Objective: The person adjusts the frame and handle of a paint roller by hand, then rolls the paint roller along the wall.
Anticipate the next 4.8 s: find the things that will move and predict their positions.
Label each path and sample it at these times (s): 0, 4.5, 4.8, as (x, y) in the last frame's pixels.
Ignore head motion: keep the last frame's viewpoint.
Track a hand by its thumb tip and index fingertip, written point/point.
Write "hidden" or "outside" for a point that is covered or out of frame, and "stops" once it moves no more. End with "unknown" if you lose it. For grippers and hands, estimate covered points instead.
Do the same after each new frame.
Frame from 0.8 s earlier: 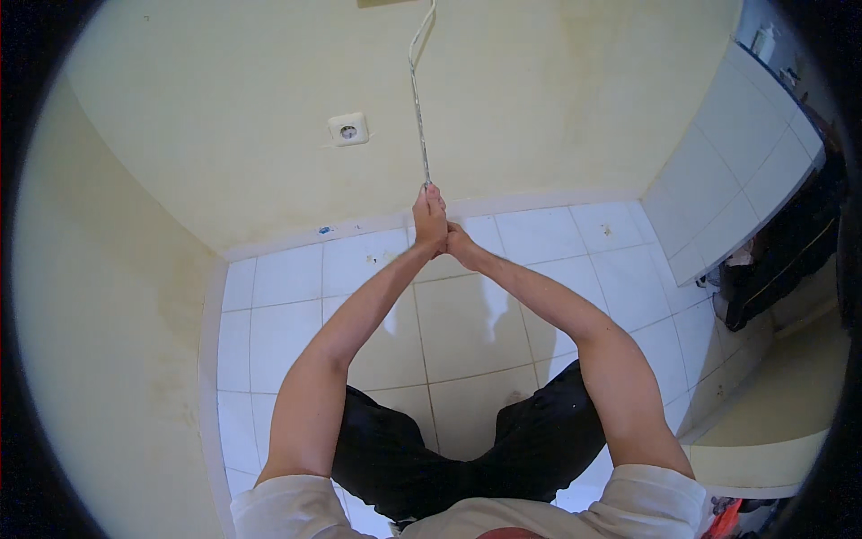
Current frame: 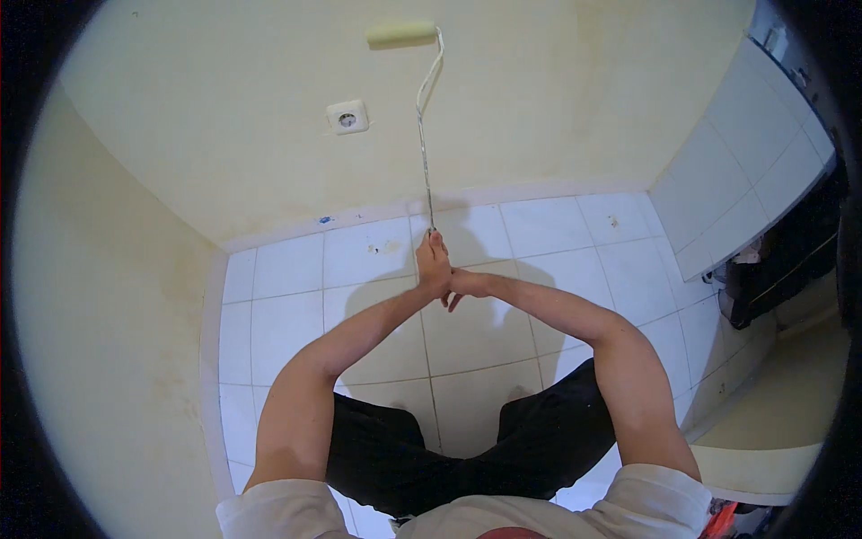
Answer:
long-handled paint roller: (422, 141) (436, 224) (415, 81)
right hand: (433, 289)/(429, 282) (447, 349)/(449, 356) (431, 234)/(428, 233)

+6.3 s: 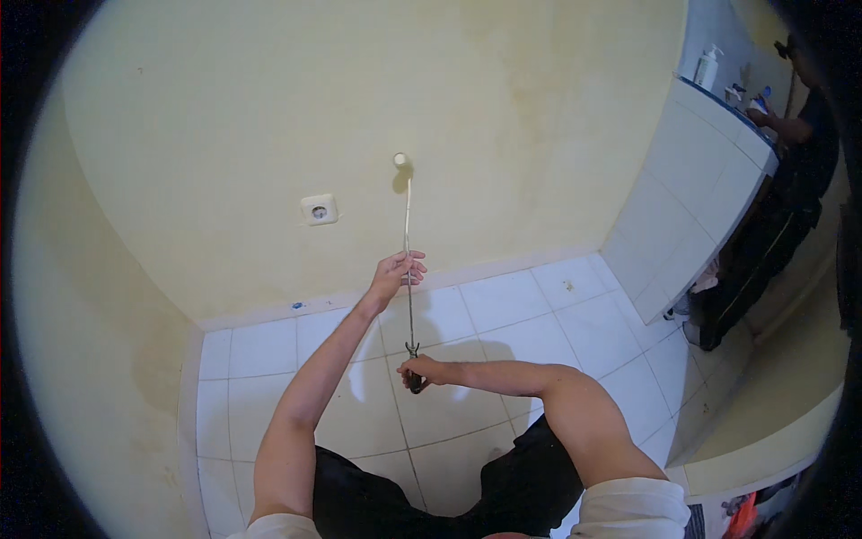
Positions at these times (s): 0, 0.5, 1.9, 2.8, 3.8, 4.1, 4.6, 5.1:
long-handled paint roller: (407, 249) (423, 243) (394, 233) (386, 157) (390, 233) (391, 157) (404, 85) (423, 206)
left hand: (412, 256)/(423, 256) (432, 259)/(431, 253) (406, 248)/(395, 239) (386, 365)/(386, 355) (399, 376)/(402, 365) (386, 357)/(383, 348) stops
right hand: (398, 369)/(404, 376) (411, 344)/(418, 351) (404, 341)/(417, 354) (398, 281)/(398, 283) (398, 352)/(405, 352) (400, 288)/(415, 266) (419, 222)/(444, 182) (436, 314)/(442, 323)

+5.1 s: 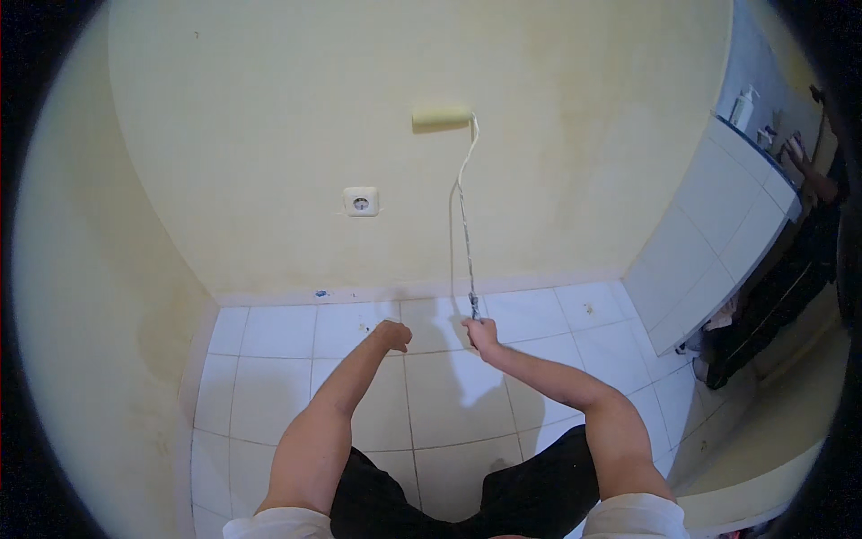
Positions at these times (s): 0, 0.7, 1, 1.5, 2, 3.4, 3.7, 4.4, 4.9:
long-handled paint roller: (463, 213) (474, 345) (434, 366) (394, 420) (354, 393) (409, 321) (406, 326) (421, 334) (460, 324)
left hand: (403, 353)/(403, 344) (400, 349)/(399, 350) (451, 351)/(458, 334) (444, 418)/(437, 415) (428, 403)/(422, 405) (444, 381)/(448, 372) (442, 376)/(446, 369) (449, 391)/(455, 386) (453, 384)/(457, 377)
right hand: (463, 321)/(468, 331) (553, 406)/(562, 405) (523, 380)/(530, 377) (481, 397)/(487, 393) (465, 404)/(476, 403) (463, 415)/(479, 408) (466, 415)/(472, 413) (463, 425)/(473, 429) (445, 420)/(451, 426)

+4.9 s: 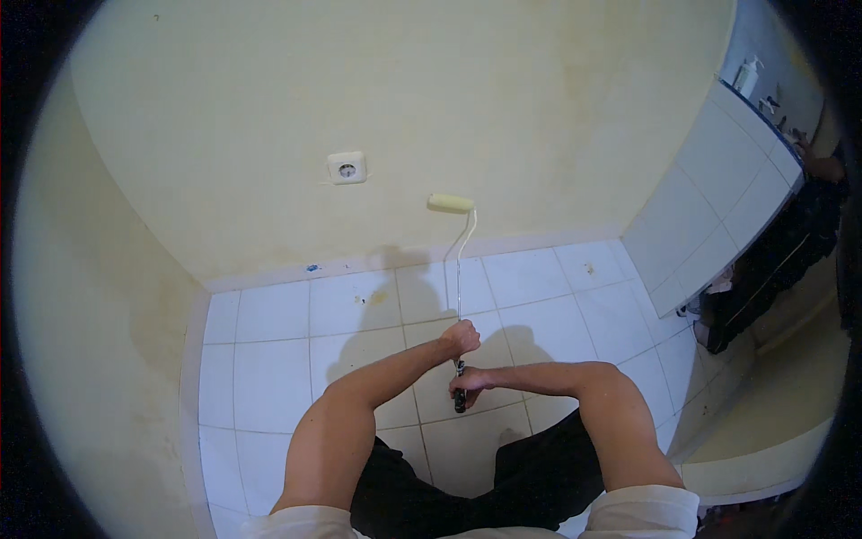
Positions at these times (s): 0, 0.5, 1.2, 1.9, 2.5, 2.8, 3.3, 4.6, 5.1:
long-handled paint roller: (459, 290) (443, 252) (431, 228) (443, 224) (442, 204) (440, 186) (438, 261) (429, 284) (435, 296)
left hand: (455, 352)/(459, 345) (459, 312)/(459, 311) (439, 292)/(435, 287) (452, 286)/(449, 282) (459, 266)/(448, 264) (465, 250)/(452, 251) (464, 318)/(457, 316) (438, 339)/(438, 335) (445, 350)/(442, 345)
right hand: (450, 391)/(456, 396) (449, 362)/(457, 368) (425, 350)/(430, 351) (445, 338)/(448, 343) (440, 326)/(443, 334) (442, 316)/(445, 322) (451, 375)/(453, 381) (432, 393)/(439, 394) (441, 405)/(450, 405)

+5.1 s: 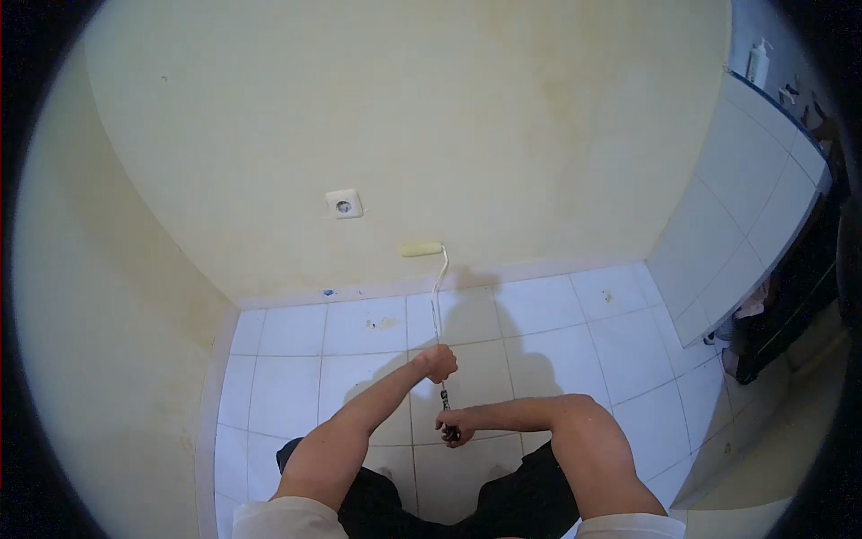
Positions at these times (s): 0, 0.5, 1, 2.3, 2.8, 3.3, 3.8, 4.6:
long-handled paint roller: (436, 323) (434, 325) (437, 323) (469, 202) (468, 67) outside outside outside
left hand: (443, 376)/(441, 371) (439, 375)/(438, 370) (443, 367)/(441, 363) (379, 339)/(378, 329) (395, 341)/(394, 330) stops
right hand: (436, 428)/(445, 430) (434, 430)/(441, 432) (434, 427)/(440, 429) (461, 312)/(466, 318) (471, 209)/(483, 195) (501, 90)/(518, 67) (521, 103)/(528, 106) (548, 75)/(563, 40)

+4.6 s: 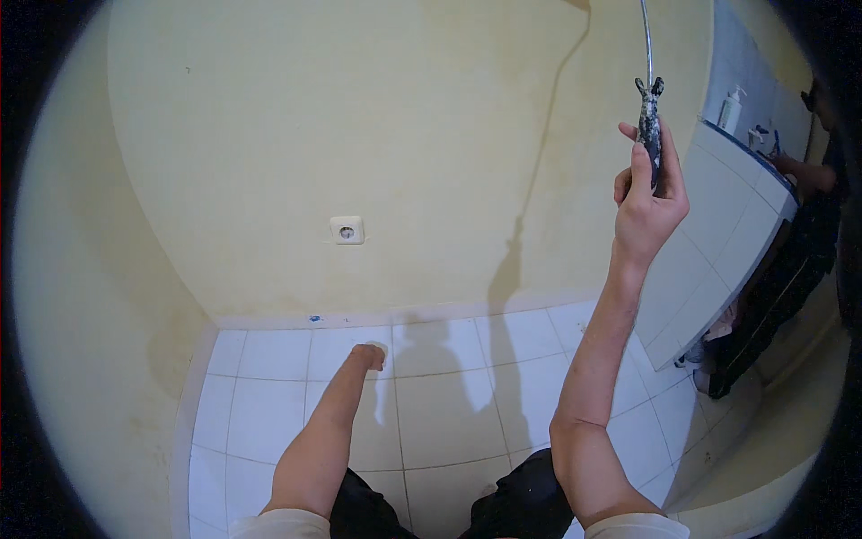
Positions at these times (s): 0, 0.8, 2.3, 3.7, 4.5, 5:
long-handled paint roller: (648, 40) (576, 33) (629, 75) (597, 213) (649, 135) (651, 71)
right hand: (640, 147)/(654, 117) (591, 159)/(605, 126) (691, 210)/(698, 170) (698, 285)/(695, 266) (733, 259)/(740, 235) (715, 204)/(720, 180)

